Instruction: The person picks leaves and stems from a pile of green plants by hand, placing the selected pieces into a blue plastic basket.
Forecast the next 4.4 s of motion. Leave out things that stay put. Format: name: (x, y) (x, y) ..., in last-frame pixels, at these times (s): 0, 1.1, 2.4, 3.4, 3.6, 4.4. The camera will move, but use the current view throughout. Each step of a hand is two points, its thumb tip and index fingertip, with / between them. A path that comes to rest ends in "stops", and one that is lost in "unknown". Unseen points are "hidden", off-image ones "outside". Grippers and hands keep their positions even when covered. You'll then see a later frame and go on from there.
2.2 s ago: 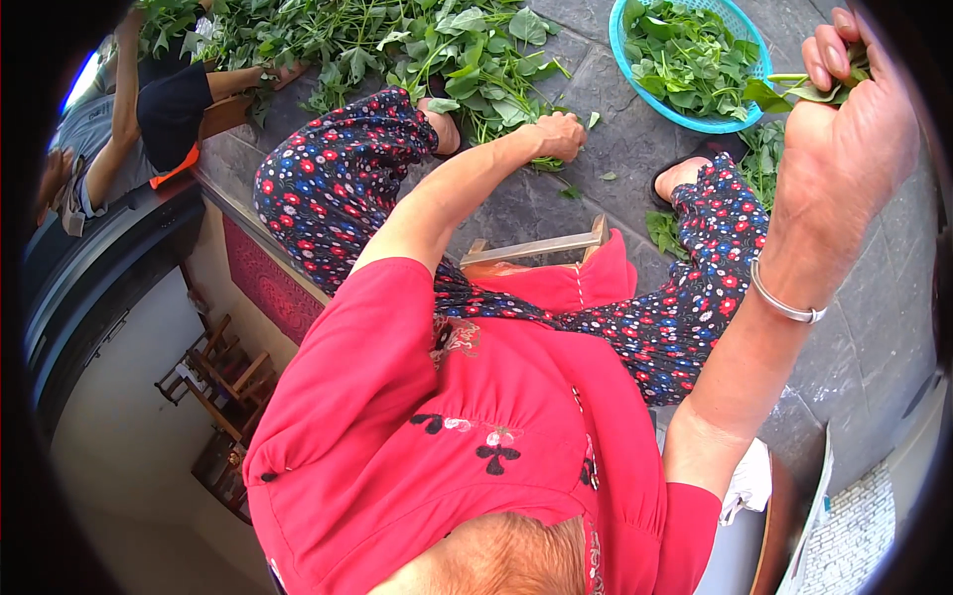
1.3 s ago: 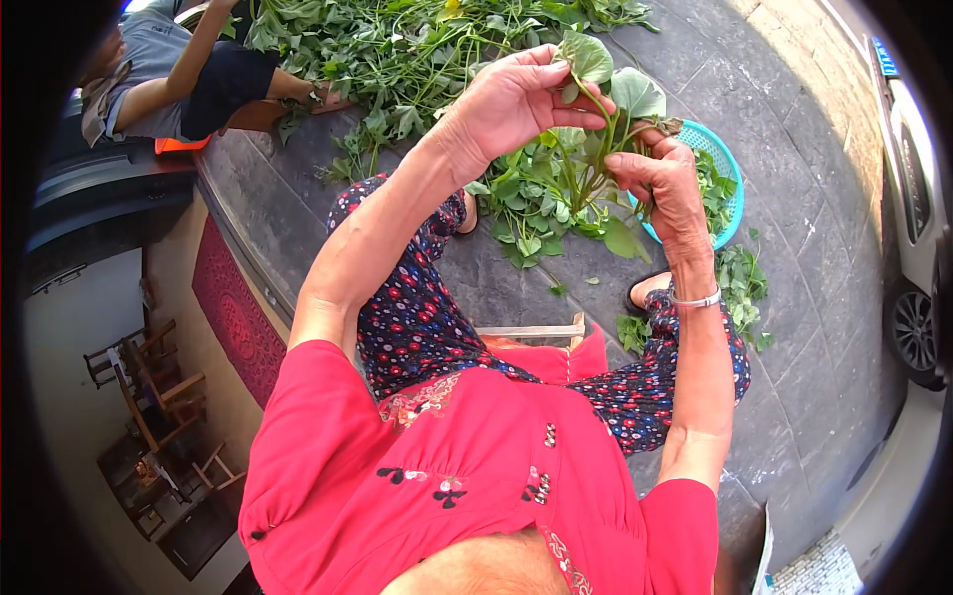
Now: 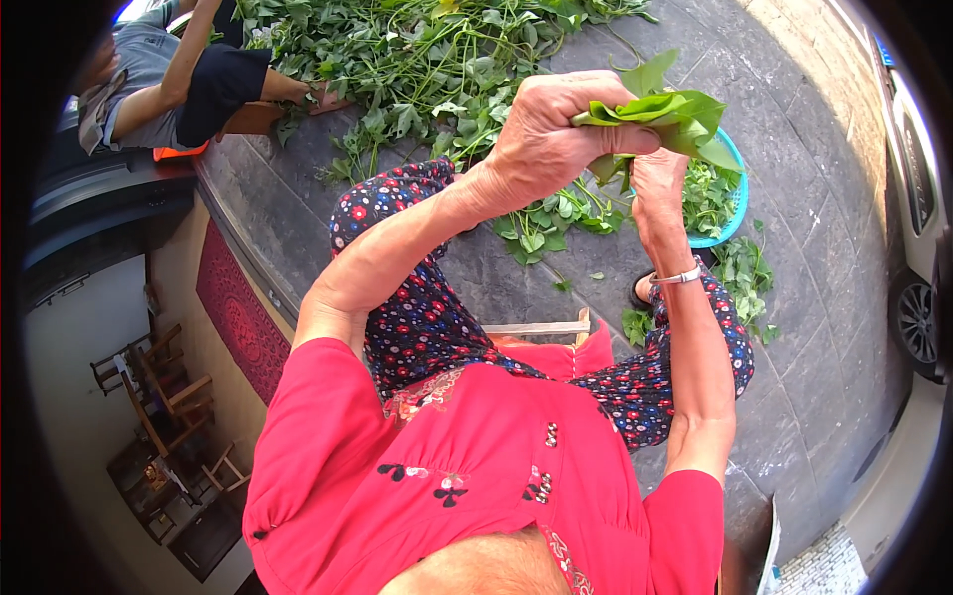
bunch of green leafy stems: (655, 126) (606, 123) (613, 107) (661, 122) (658, 128) (653, 144)
left hand: (641, 127)/(645, 110) (590, 55)/(587, 58) outside (644, 174)/(635, 158) (626, 119)/(623, 95) (615, 64)/(616, 67)
right hand: (633, 124)/(629, 131) (614, 133)/(609, 113) (619, 133)/(619, 122) (657, 119)/(656, 114) (669, 112)/(667, 109) (682, 129)/(674, 128)

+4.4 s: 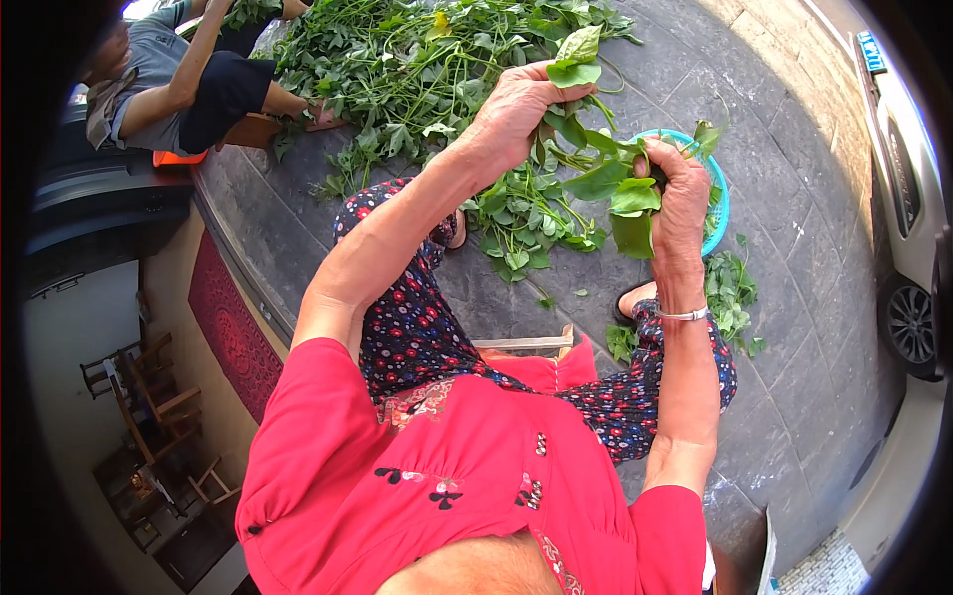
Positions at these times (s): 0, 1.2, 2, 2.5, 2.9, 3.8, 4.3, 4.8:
bunch of green leafy stems: (625, 156) (717, 155) (674, 111) (701, 135) (722, 145) (703, 138) (669, 116) (678, 141)
left hand: (587, 82)/(590, 85) (668, 155)/(677, 133) (648, 115)/(647, 119) (664, 162)/(664, 173) (671, 187)/(650, 195) (693, 107)/(710, 113) (659, 107)/(670, 95) (668, 126)/(679, 110)
right hand: (653, 141)/(645, 141) (749, 153)/(727, 137) (645, 144)/(650, 139) (712, 133)/(711, 144) (729, 140)/(721, 149) (696, 158)/(706, 146) (736, 149)/(746, 140) (692, 150)/(680, 154)

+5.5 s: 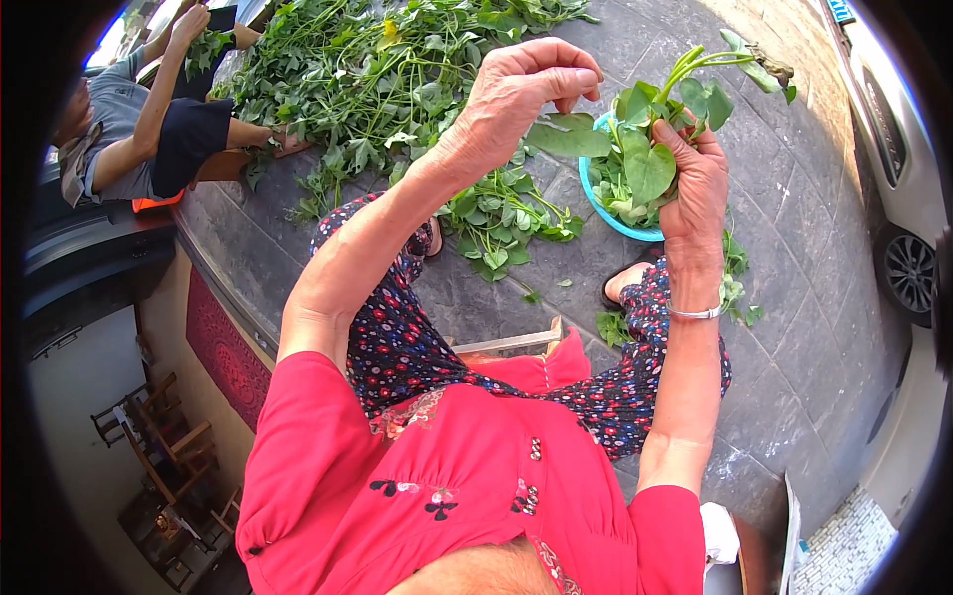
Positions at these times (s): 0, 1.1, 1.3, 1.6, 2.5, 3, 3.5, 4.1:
bunch of green leafy stems: (670, 119) (679, 105) (698, 102) (740, 127) (747, 133) (734, 164) (698, 166) (821, 291)
left hand: (588, 78)/(598, 80) (613, 158)/(649, 143) (609, 191)/(635, 183) (614, 173)/(623, 171) (655, 136)/(661, 126) (638, 98)/(652, 104) (623, 116)/(632, 113) (634, 150)/(639, 145)
right hand: (658, 125)/(667, 108) (658, 121)/(666, 111) (687, 119)/(698, 116) (739, 132)/(742, 127) (741, 134)/(754, 127) (725, 152)/(727, 140) (691, 141)/(690, 125) (866, 260)/(867, 248)

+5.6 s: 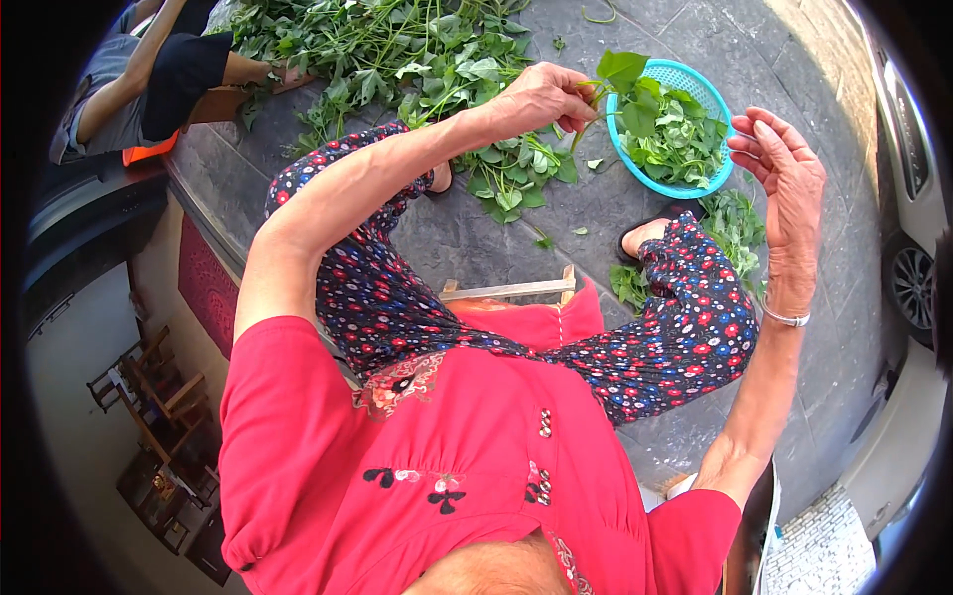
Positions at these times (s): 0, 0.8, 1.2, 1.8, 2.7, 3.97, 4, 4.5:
small green leafy sprig: (619, 92) (597, 19) (584, 52) hidden hidden hidden hidden hidden
broad-leaved green sprig: hidden hidden hidden hidden hidden (496, 83) (497, 89) (575, 29)
left hand: (590, 113)/(592, 115) (619, 57)/(616, 53) (586, 57)/(589, 47) (664, 114)/(667, 95) (522, 158)/(526, 153) (448, 52)/(442, 61) (465, 38)/(462, 45) (560, 156)/(593, 143)
right hand: (758, 126)/(745, 115) (620, 73)/(608, 68) (624, 66)/(615, 78) (758, 69)/(753, 58) (779, 77)/(770, 67) (648, 45)/(640, 39) (659, 54)/(650, 48) (579, 78)/(571, 84)

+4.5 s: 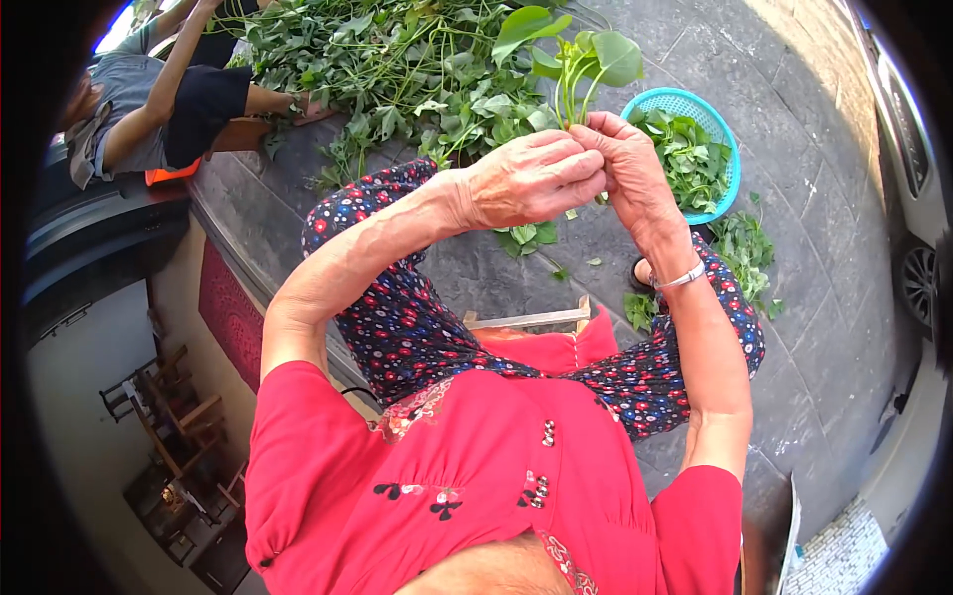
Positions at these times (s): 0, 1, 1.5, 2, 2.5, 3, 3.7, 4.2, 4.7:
broad-leaved green sprig: (575, 71) (653, 63) (694, 65) (619, 73) (586, 80) (646, 90) (638, 89) (572, 111) (566, 22)
left hand: (567, 193)/(596, 179) (597, 96)/(600, 91) (584, 86)/(593, 79) (598, 70)/(600, 60) (590, 64)/(596, 59) (597, 93)/(604, 104) (601, 84)/(613, 82) (579, 44)/(594, 34) (578, 36)/(589, 37)
right hand: (581, 118)/(574, 124) (619, 107)/(618, 93) (659, 92)/(662, 81) (641, 98)/(640, 87) (639, 97)/(643, 83) (667, 98)/(670, 88) (622, 118)/(615, 107) (634, 97)/(627, 84) (661, 102)/(646, 104)

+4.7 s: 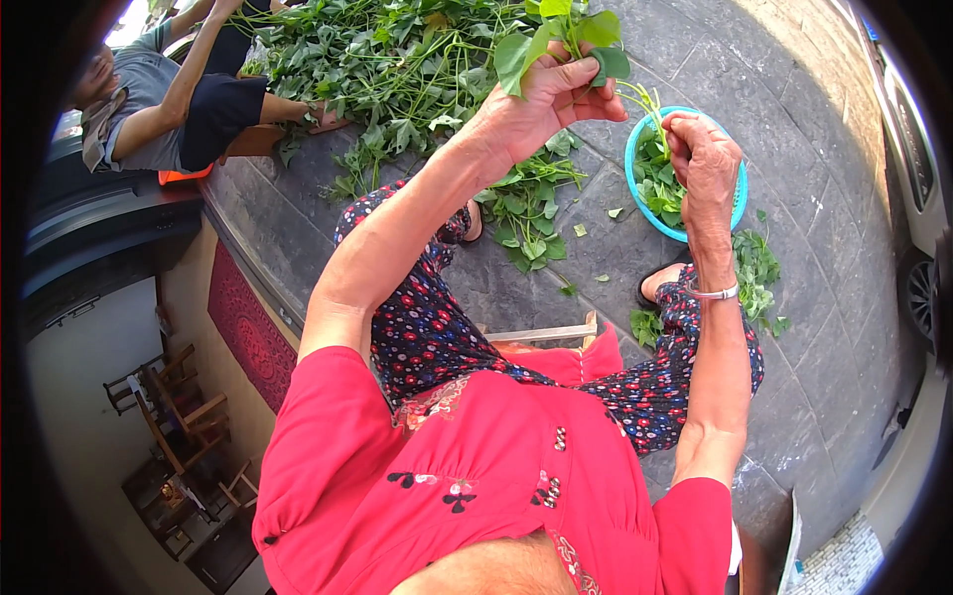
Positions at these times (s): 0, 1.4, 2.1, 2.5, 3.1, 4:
broad-leaved green sprig: (581, 48) (621, 56) (675, 96) (675, 103) (598, 126) (777, 248)
left hand: (592, 63)/(602, 63) (609, 106)/(620, 101) (631, 144)/(637, 133) (619, 129)/(620, 129) (613, 99)/(617, 106) (682, 177)/(716, 148)
right hand: (669, 127)/(655, 129) (614, 147)/(615, 139) (657, 126)/(659, 120) (665, 125)/(665, 119) (696, 169)/(691, 164) (763, 251)/(766, 241)

